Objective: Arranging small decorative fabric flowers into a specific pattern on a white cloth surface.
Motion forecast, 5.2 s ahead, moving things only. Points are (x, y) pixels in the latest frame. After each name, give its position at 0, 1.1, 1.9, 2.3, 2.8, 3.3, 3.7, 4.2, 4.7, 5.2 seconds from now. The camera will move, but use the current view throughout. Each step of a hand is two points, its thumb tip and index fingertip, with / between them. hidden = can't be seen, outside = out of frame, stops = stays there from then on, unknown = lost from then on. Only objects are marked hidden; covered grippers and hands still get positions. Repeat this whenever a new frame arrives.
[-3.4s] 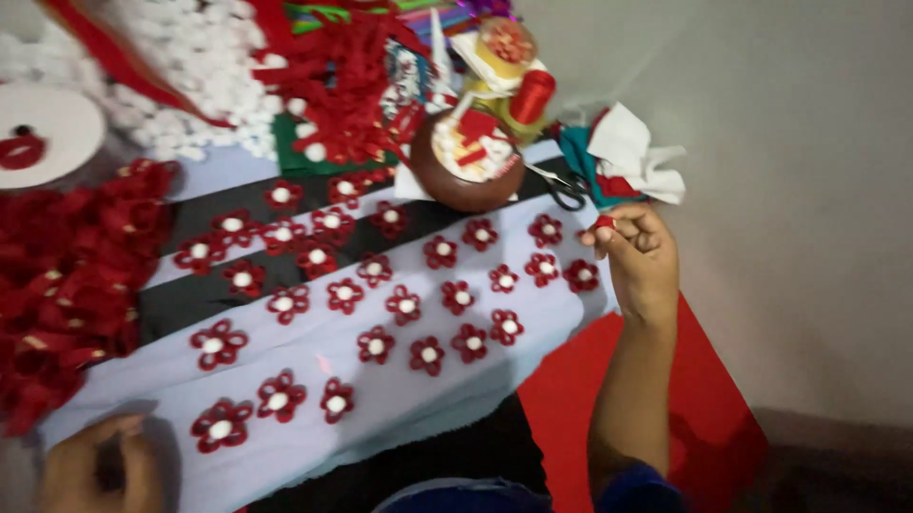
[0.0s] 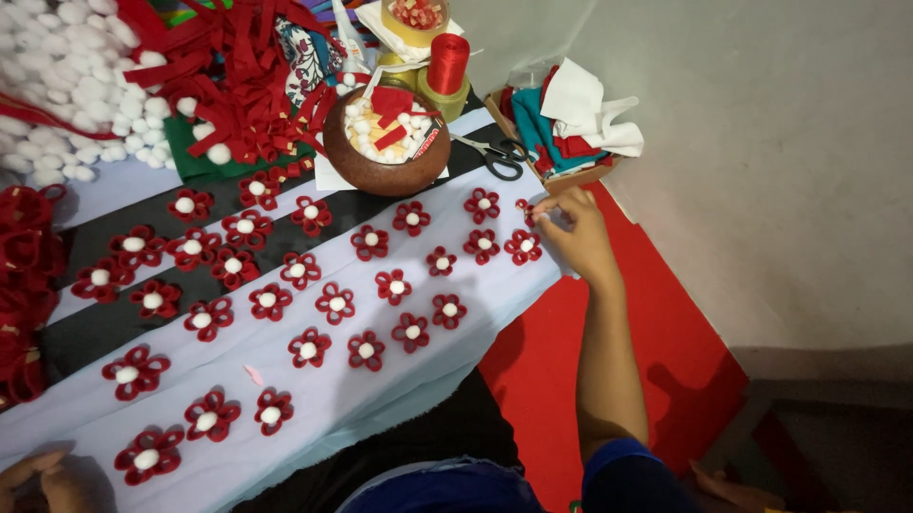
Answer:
small red fabric petal loop: hidden hidden hidden (235, 150) (443, 190) (513, 210) (509, 205) (508, 215) stops
left hand: (76, 485)/(84, 436) (55, 479)/(56, 454) (43, 489)/(45, 467) (45, 487)/(43, 467) (56, 465)/(60, 453) (100, 481)/(103, 440) (102, 504)/(103, 439) (96, 485)/(105, 441) (99, 494)/(97, 444) (98, 494)/(101, 441)
right hand: (536, 214)/(533, 212) (374, 186)/(381, 188) (244, 154)/(235, 150) (235, 154)/(230, 149) (447, 183)/(437, 179) (516, 217)/(505, 212) (510, 223)/(504, 207) (504, 225)/(501, 217) (514, 214)/(509, 207) (505, 219)/(499, 212)

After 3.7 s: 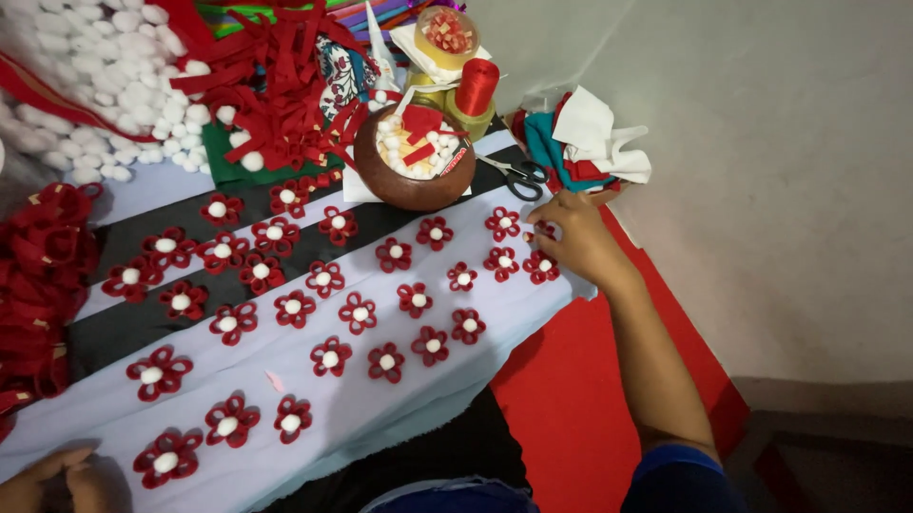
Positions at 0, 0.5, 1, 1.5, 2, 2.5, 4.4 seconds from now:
left hand: (101, 503)/(107, 436) (96, 484)/(107, 439) (98, 492)/(100, 441) (97, 492)/(103, 438) (90, 489)/(94, 440) (94, 501)/(101, 437) (102, 452)/(106, 440)
right hand: (533, 238)/(527, 222) (526, 240)/(523, 232) (536, 229)/(532, 223) (527, 234)/(522, 227) (522, 232)/(529, 226) (530, 234)/(524, 227) (555, 200)/(553, 204)

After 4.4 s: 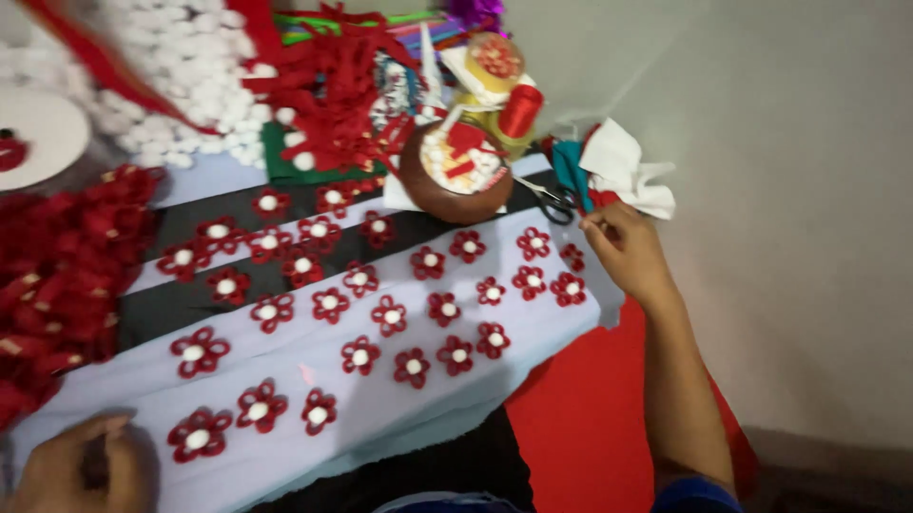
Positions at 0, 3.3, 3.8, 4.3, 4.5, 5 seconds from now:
left hand: (124, 430)/(127, 419) (112, 460)/(131, 419) unknown
right hand: (589, 228)/(585, 232) (579, 266)/(584, 263) (576, 272)/(584, 260) (578, 271)/(582, 258) (592, 265)/(589, 256) (479, 212)/(487, 218)

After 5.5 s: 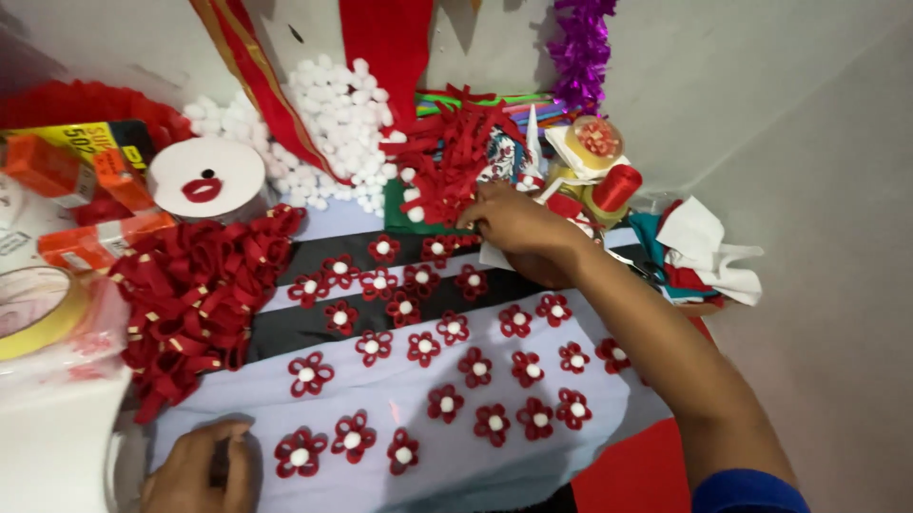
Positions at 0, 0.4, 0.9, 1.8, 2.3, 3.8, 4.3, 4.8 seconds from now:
right hand: (486, 222)/(460, 223) (478, 194)/(468, 194) (488, 188)/(464, 188) (485, 182)/(476, 189) (483, 185)/(481, 186) (478, 234)/(464, 235) (485, 234)/(471, 226) (483, 243)/(481, 244)

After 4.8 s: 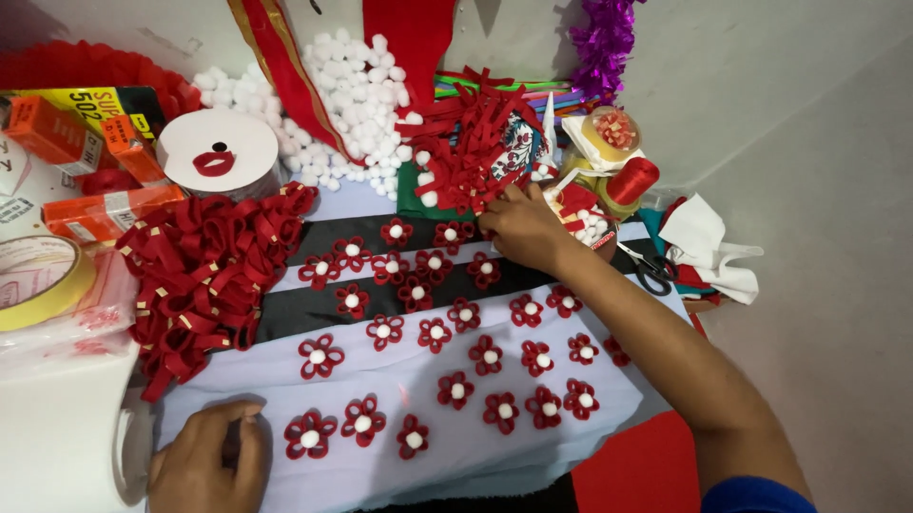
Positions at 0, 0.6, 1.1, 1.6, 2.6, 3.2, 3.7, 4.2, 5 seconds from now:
small red fabric petal loop: hidden hidden hidden hidden (473, 176) (503, 165) (512, 171) (700, 364) (634, 378)
left hand: (248, 427)/(253, 403) (246, 427)/(254, 405) (246, 426)/(254, 405) (246, 427)/(254, 405) (246, 426)/(254, 405) (247, 426)/(255, 404) (251, 425)/(257, 403) (248, 421)/(251, 401) (266, 418)/(267, 407)
right hand: (496, 232)/(493, 233) (478, 236)/(475, 232) (515, 173)/(514, 184) (494, 189)/(479, 185) (475, 177)/(472, 178) (506, 174)/(506, 171) (522, 173)/(529, 169) (706, 367)/(709, 364) (645, 399)/(655, 394)

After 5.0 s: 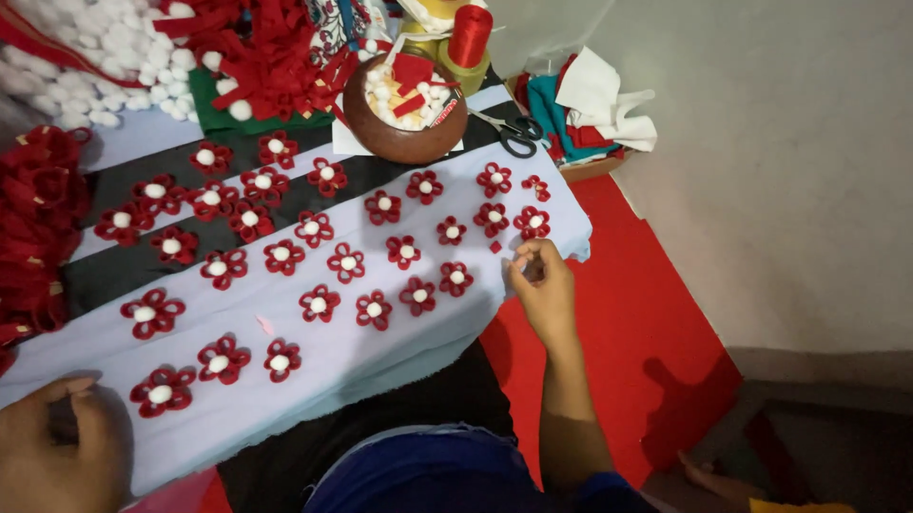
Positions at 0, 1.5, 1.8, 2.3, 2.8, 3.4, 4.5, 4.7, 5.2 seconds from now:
small red fabric petal loop: (495, 247) (504, 250) (503, 248) (506, 253) (497, 256) (499, 254) (501, 252) (501, 255) (542, 189)
right hand: (508, 263)/(515, 256) (500, 261)/(510, 239) (500, 257)/(505, 236) (499, 259)/(505, 250) (497, 264)/(496, 260) (487, 260)/(505, 239) (495, 262)/(502, 252) (498, 260)/(501, 254) (547, 188)/(542, 188)

